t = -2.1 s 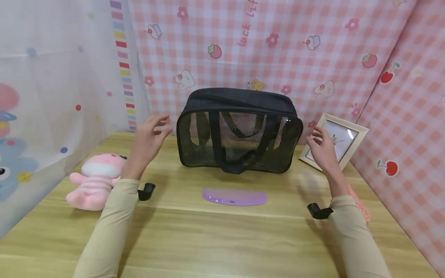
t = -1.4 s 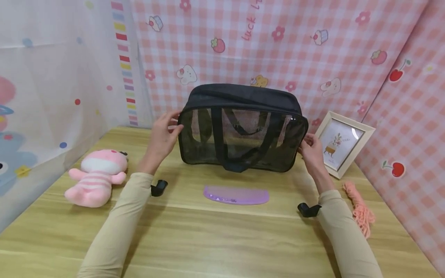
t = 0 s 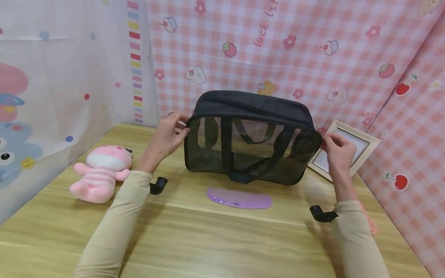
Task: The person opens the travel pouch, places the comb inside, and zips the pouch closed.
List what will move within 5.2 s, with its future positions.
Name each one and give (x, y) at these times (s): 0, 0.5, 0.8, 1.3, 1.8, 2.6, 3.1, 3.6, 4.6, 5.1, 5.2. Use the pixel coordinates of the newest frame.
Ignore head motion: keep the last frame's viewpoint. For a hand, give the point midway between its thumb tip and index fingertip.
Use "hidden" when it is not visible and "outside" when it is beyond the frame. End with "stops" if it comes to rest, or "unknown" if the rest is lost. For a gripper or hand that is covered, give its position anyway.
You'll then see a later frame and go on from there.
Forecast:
right hand: (317, 134) (321, 132) (318, 129) (319, 123) (316, 120) (311, 117) (311, 116) (308, 114) (305, 111) (296, 108) (295, 107)

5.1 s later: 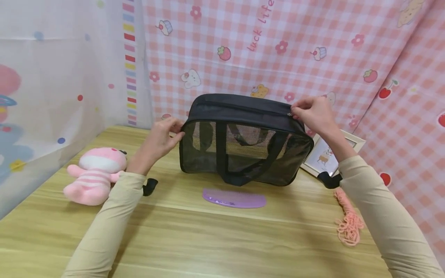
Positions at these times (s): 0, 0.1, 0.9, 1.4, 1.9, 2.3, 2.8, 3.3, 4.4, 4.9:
right hand: (287, 110) (287, 110) (280, 108) (278, 108) (277, 108) (269, 106) (267, 104) (264, 103) (253, 99) (249, 99)

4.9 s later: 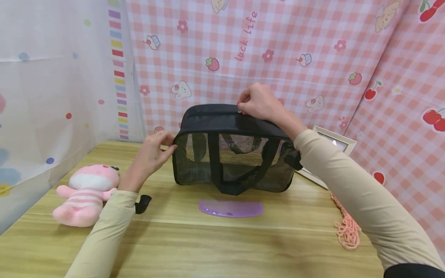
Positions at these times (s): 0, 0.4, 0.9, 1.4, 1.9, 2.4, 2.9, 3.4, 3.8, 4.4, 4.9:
right hand: (238, 107) (231, 107) (225, 106) (219, 107) (215, 106) (211, 106) (206, 107) (202, 107) (197, 109) (201, 114) (226, 131)

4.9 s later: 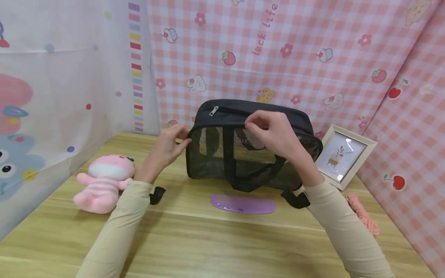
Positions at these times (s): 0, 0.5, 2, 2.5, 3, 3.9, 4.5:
purple plastic comb: (243, 204) (243, 204) (243, 204) (245, 202) (247, 202) (250, 197) (259, 183)
right hand: (243, 127) (262, 168) (265, 200) (263, 201) (265, 204) (267, 190) (279, 174)

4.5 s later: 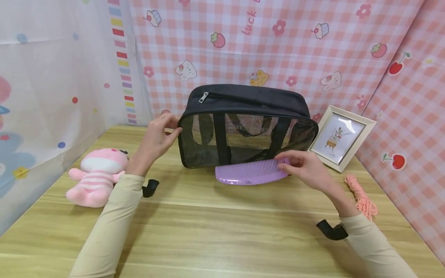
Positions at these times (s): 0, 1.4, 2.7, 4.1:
purple plastic comb: (252, 172) (314, 90) (312, 97) (293, 111)
right hand: (274, 162) (348, 88) (332, 78) (305, 94)

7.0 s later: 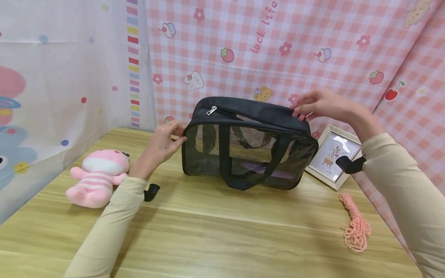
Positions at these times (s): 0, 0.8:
right hand: (289, 111) (236, 91)

